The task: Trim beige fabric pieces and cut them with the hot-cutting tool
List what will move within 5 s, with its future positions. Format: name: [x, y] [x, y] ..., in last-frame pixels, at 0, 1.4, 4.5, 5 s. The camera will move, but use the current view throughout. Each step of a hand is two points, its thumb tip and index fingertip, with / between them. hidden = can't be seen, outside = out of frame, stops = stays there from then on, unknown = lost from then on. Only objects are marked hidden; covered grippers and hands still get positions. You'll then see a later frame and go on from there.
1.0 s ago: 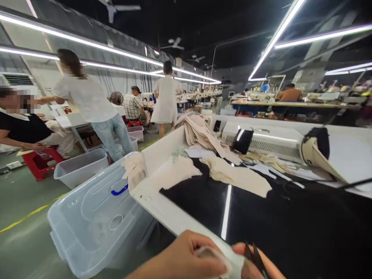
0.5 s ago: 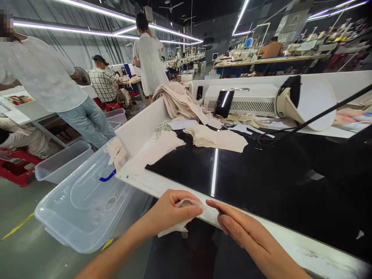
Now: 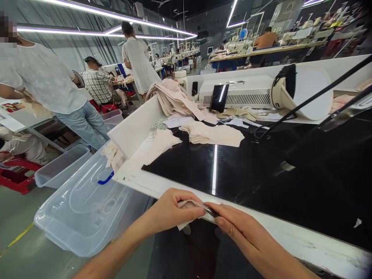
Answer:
beige fabric piece: [187, 215] [189, 214] [178, 194] [218, 110]
left hand: [206, 212]/[204, 215] [206, 211]/[203, 217] [187, 174]/[186, 175] [198, 113]/[200, 115]

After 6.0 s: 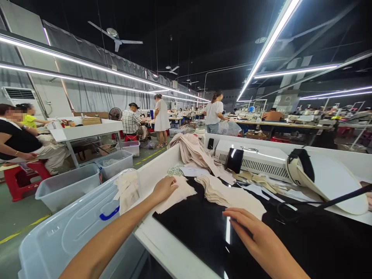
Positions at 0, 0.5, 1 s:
left hand: [179, 186]/[176, 183] [179, 182]/[175, 181] [175, 179]/[172, 178]
right hand: [231, 220]/[220, 215] [223, 245]/[214, 248] [214, 246]/[208, 246]

